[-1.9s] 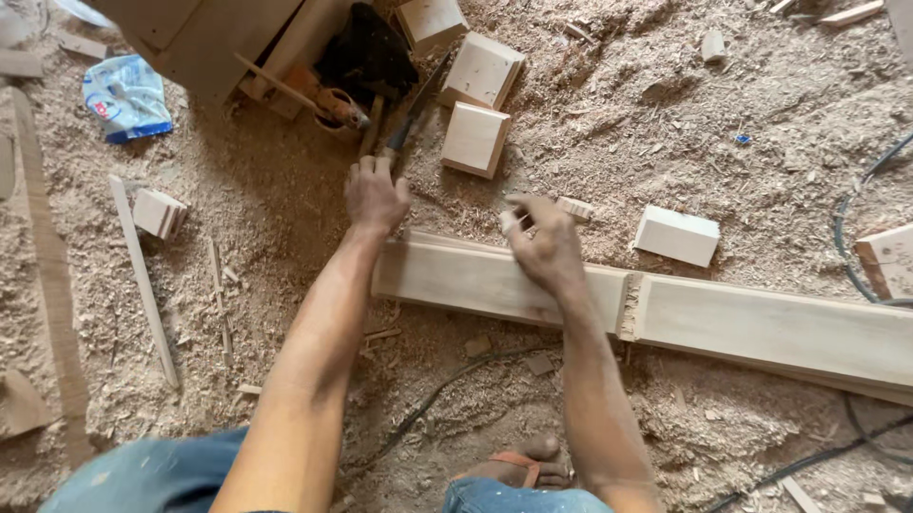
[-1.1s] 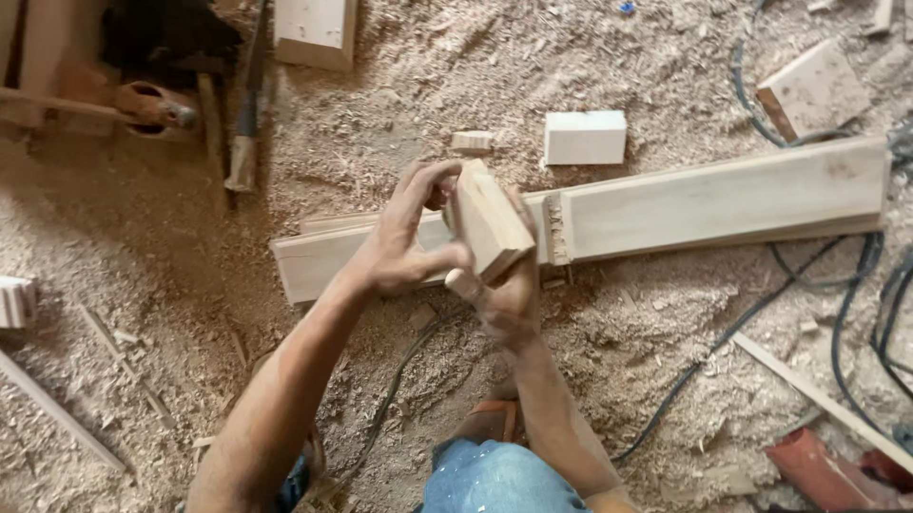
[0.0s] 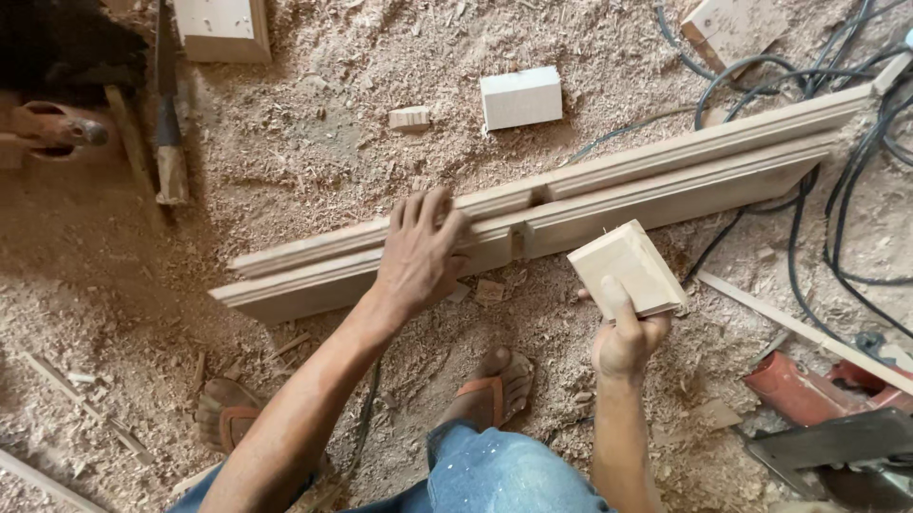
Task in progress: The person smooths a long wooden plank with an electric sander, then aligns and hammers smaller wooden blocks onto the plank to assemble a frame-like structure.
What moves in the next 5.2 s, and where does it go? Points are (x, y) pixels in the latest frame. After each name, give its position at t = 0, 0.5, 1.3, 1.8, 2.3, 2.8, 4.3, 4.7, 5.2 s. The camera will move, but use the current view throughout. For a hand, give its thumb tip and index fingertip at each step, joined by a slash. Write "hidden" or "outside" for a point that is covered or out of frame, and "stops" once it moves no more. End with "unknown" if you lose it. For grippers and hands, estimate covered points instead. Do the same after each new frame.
long grooved wooden plank with dark knot holes: (525, 235) (518, 232) (521, 258) (508, 232) (449, 172) (375, 185) (426, 182) (542, 126) (558, 78)
square bevelled wooden block: (628, 272) (613, 275) (596, 290) (601, 291) (587, 263) (570, 215) (536, 153) (535, 161) (533, 173)
left hand: (456, 247)/(461, 220) (482, 248)/(472, 227) (496, 260)/(478, 264) (481, 238)/(470, 230) (431, 188)/(405, 182) (344, 215)/(323, 198) (381, 234)/(344, 207) (441, 235)/(462, 196) (196, 167)/(303, 64)
right hand: (616, 286)/(631, 258) (597, 289)/(610, 263) (582, 302)/(595, 268) (585, 306)/(593, 281) (559, 281)/(576, 257) (554, 244)/(573, 205) (507, 184)/(556, 150) (685, 288)/(710, 209) (667, 220)/(699, 89)

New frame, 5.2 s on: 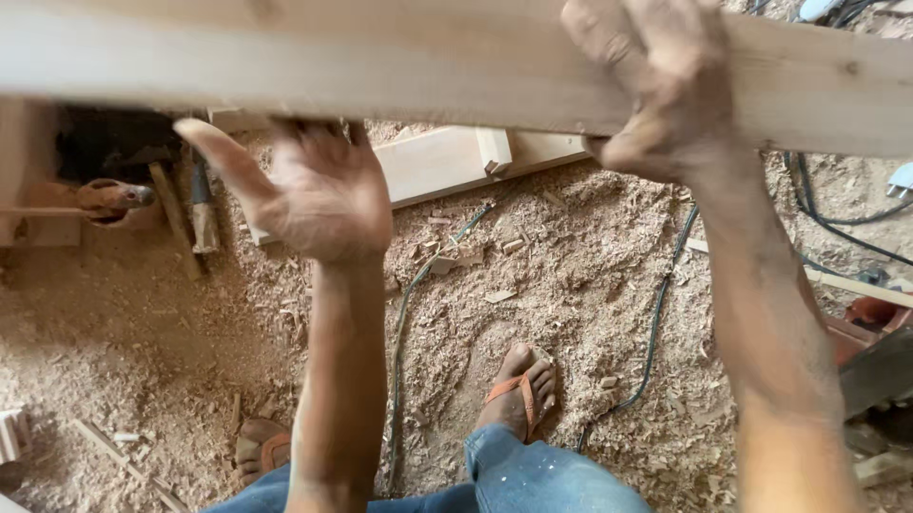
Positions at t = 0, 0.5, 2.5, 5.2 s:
long grooved wooden plank with dark knot holes: (485, 60) (495, 106) (528, 120) hidden
left hand: (212, 146)/(275, 66) (345, 165)/(372, 196) (508, 166)/(514, 70) unknown
right hand: (589, 133)/(569, 19) (568, 140)/(530, 52) (572, 167)/(607, 108) (541, 147)/(544, 130)

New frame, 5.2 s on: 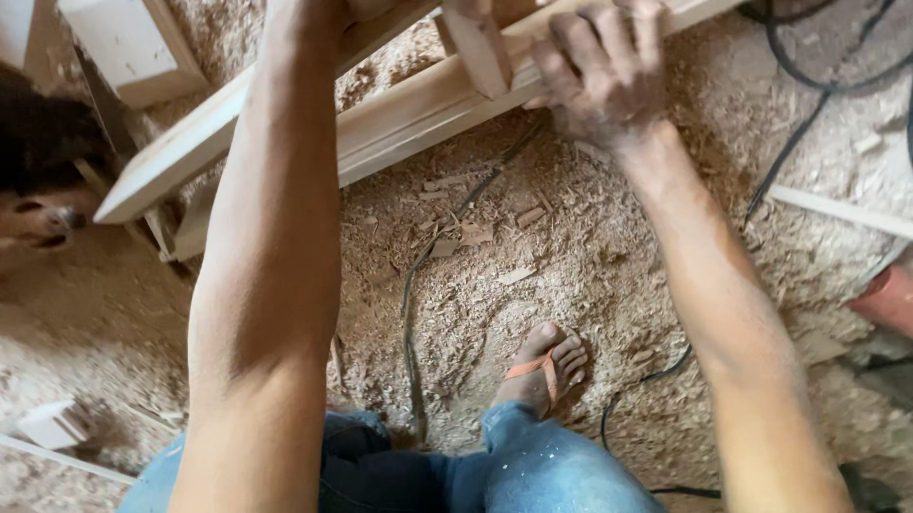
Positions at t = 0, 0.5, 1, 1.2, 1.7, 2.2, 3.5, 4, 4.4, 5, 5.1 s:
long grooved wooden plank with dark knot holes: hidden hidden (342, 36) outside outside outside outside outside (505, 47) (486, 49) (479, 58)
long grooved wooden plank: (478, 93) (480, 75) (482, 75) (492, 78) (477, 86) (473, 90) (484, 84) (490, 92) (287, 204) outside outside
square bevelled wooden block: hidden hidden (471, 49) (485, 47) (500, 41) (485, 48) (478, 54) (488, 76) hidden hidden hidden
right hand: (544, 60)/(545, 36) (594, 35)/(564, 26) (559, 48)/(538, 42) (537, 58)/(531, 52) (523, 59)/(525, 54) (520, 69)/(517, 58) (530, 69)/(515, 58) (518, 98)/(505, 63) (563, 143)/(556, 107) outside outside/(501, 2)

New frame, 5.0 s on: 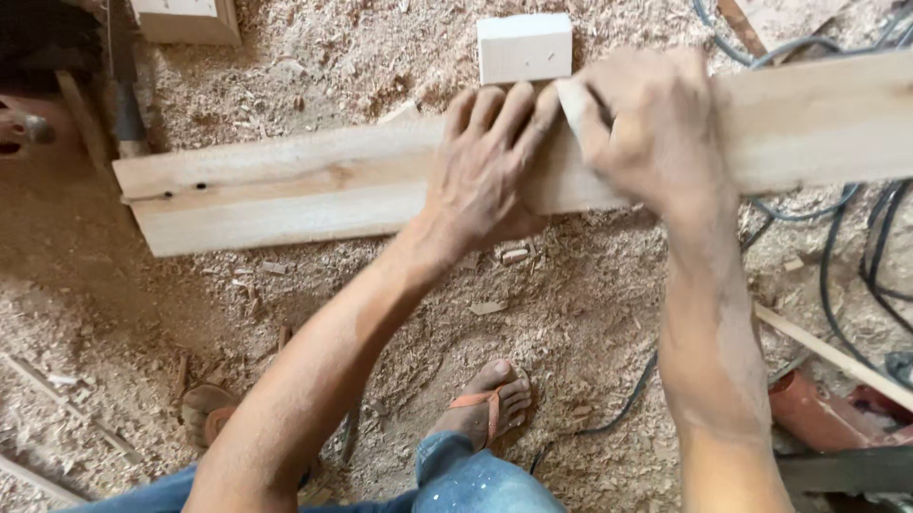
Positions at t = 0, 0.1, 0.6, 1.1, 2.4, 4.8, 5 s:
long grooved wooden plank with dark knot holes: (549, 154) (543, 163) (545, 228) (526, 280) (494, 182) (477, 139) (477, 139)
long grooved wooden plank: (672, 92) (748, 56) (487, 129) (477, 153) hidden hidden hidden
square bevelled wooden block: hidden hidden (508, 154) (515, 209) hidden hidden hidden
hammer with wooden handle: (86, 121) (86, 121) (86, 121) (86, 121) (86, 121) (109, 350) (229, 394)
left hand: (538, 213)/(551, 84) (532, 218)/(551, 102) (516, 227)/(542, 156) (558, 277)/(560, 240) (526, 225)/(519, 110) unknown
right hand: (587, 86)/(578, 102) (580, 109)/(578, 121) (548, 143)/(538, 115) (547, 172)/(528, 146) (509, 115)/(497, 96) (149, 431)/(48, 372) (277, 433)/(215, 382)

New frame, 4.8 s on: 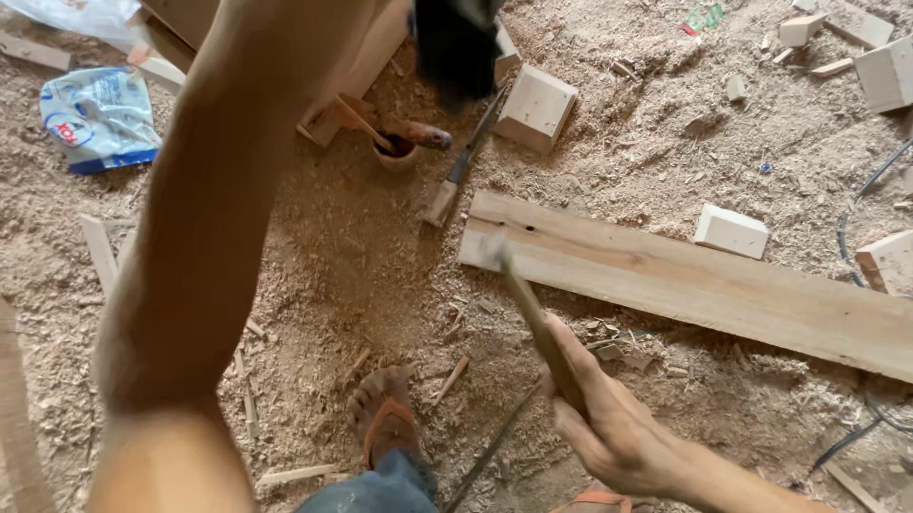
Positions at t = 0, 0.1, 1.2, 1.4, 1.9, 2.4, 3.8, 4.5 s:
hammer with wooden handle: (539, 328) (530, 404) (632, 504) (638, 482) (678, 454) (826, 487) (821, 414) (829, 443)
right hand: (558, 405)/(544, 326) (596, 458)/(561, 390) outside outside/(663, 501) (662, 474)/(657, 475) (769, 483)/(760, 494) (786, 450)/(856, 449) (799, 469)/(846, 457)

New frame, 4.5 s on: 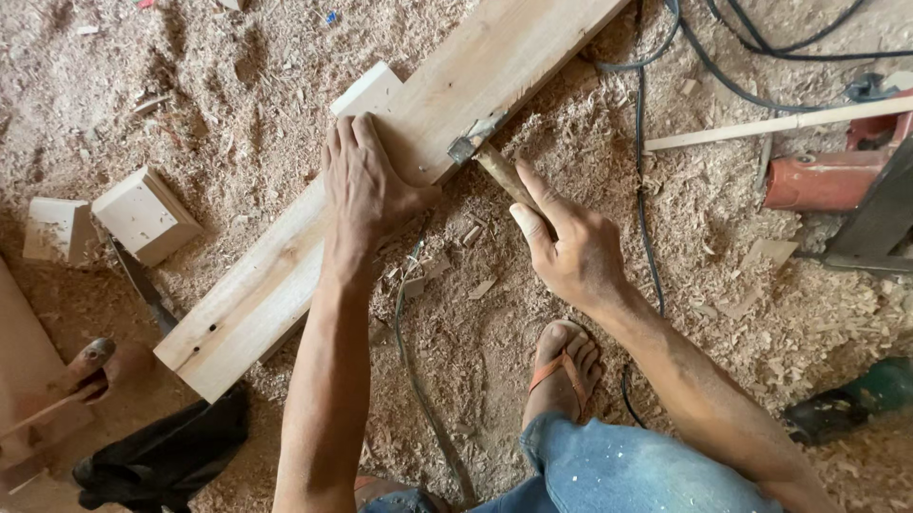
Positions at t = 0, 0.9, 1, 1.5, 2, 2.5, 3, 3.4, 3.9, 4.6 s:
hammer with wooden handle: (502, 174) (475, 207) (456, 200) (474, 180) (610, 213) (446, 180) (450, 176) (457, 168) (453, 177) (432, 193)
left hand: (439, 197)/(371, 117) (430, 196)/(365, 116) (428, 191)/(364, 113) (428, 202)/(362, 117) (432, 206)/(358, 112) (432, 190)/(357, 106) (446, 195)/(347, 99) (434, 185)/(348, 82) (437, 193)/(344, 90) (381, 206)/(292, 139)
right hand: (518, 211)/(525, 163) (497, 231)/(486, 200) (485, 226)/(468, 188) (501, 218)/(492, 185) (515, 217)/(495, 206) (481, 206)/(460, 174) (482, 209)/(461, 176) (487, 198)/(460, 164) (478, 209)/(469, 171) (449, 227)/(436, 185)

